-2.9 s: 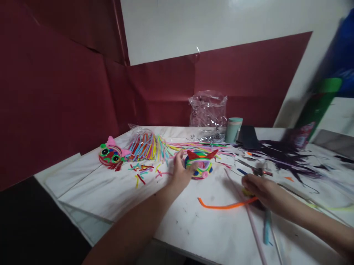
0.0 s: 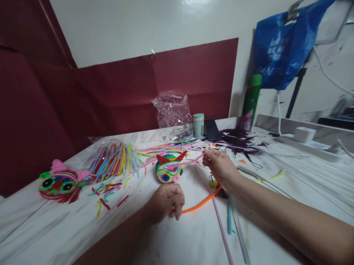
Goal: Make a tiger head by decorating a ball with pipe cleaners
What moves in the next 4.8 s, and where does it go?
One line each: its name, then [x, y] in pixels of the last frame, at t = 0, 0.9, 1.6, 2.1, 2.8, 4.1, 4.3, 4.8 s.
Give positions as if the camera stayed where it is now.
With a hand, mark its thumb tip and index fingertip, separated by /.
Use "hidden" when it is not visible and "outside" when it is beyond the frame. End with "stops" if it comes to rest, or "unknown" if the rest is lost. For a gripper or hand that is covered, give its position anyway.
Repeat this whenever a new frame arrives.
multicolored pipe cleaner tiger head with red ears: [169, 168] [169, 168] [169, 168] [169, 168] [169, 168] [176, 172] [174, 169] [170, 166]
short pink pipe cleaner: [180, 207] [182, 217] [172, 215] [170, 215] [166, 211] [165, 180] [163, 175] [160, 173]
left hand: [183, 192]/[177, 203] [189, 189]/[184, 195] [184, 188]/[184, 193] [185, 190]/[181, 196] [181, 182]/[178, 190] [169, 175]/[172, 180] [168, 173]/[170, 178] [164, 170]/[167, 173]
right hand: [202, 149]/[207, 159] [184, 179]/[185, 182] [183, 181]/[186, 187] [188, 178]/[187, 183] [193, 142]/[196, 152] [191, 181]/[187, 177] [189, 178]/[183, 166] [186, 180]/[179, 167]

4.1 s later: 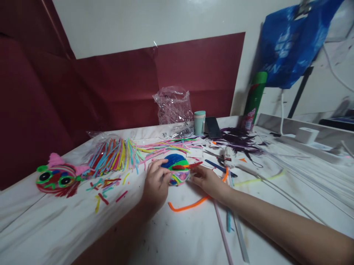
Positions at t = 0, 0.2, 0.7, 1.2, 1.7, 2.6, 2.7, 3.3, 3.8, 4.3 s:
multicolored pipe cleaner tiger head with red ears: [176, 169] [174, 165] stops
short pink pipe cleaner: [165, 177] [163, 172] [160, 170] [179, 179] [173, 201] [172, 205] [169, 208] [171, 204] [184, 186] [185, 185]
left hand: [170, 172]/[172, 176] [168, 170]/[170, 174] [164, 167]/[167, 170] [181, 178]/[180, 186] [185, 183]/[182, 188] [183, 186]/[183, 190] [183, 189]/[183, 192] stops
right hand: [191, 179]/[187, 174] [189, 175]/[183, 163] [186, 177]/[179, 164] [182, 179]/[180, 182] [183, 180]/[183, 183] [182, 182]/[185, 187] [184, 185]/[186, 192] [184, 182]/[186, 187] [187, 184]/[186, 190] [188, 185]/[187, 190]

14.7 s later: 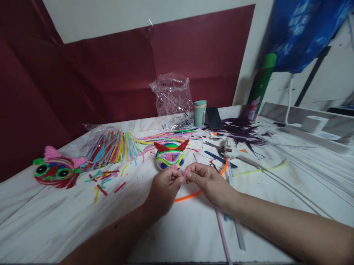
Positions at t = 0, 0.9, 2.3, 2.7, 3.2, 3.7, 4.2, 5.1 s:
short pink pipe cleaner: [184, 174] [184, 172] [184, 175] [186, 181] [186, 178] [184, 175] [185, 181] [185, 182]
left hand: [182, 177]/[183, 182] [181, 178]/[183, 178] [180, 178]/[182, 184] [183, 183]/[184, 190] [183, 181]/[182, 187] [182, 177]/[182, 182] [182, 182]/[183, 188] [180, 182]/[182, 188]
right hand: [184, 172]/[185, 177] [186, 171]/[187, 176] [187, 176]/[188, 181] [192, 182]/[189, 187] [190, 179]/[190, 184] [185, 176]/[186, 179] [190, 182]/[190, 187] [189, 181]/[190, 189]

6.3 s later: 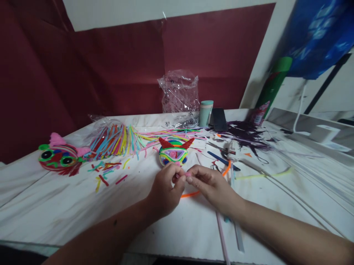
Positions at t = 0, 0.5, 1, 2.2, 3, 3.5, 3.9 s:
left hand: [182, 175]/[184, 180] [184, 175]/[185, 178] [185, 179]/[187, 186] [185, 179]/[184, 185] [183, 177]/[184, 184] [181, 169]/[182, 172] [186, 173]/[185, 177]
right hand: [186, 177]/[185, 180] [191, 170]/[191, 176] [192, 178]/[192, 186] [190, 179]/[191, 185] [190, 176]/[192, 183] [189, 169]/[192, 177] [187, 173]/[189, 181]

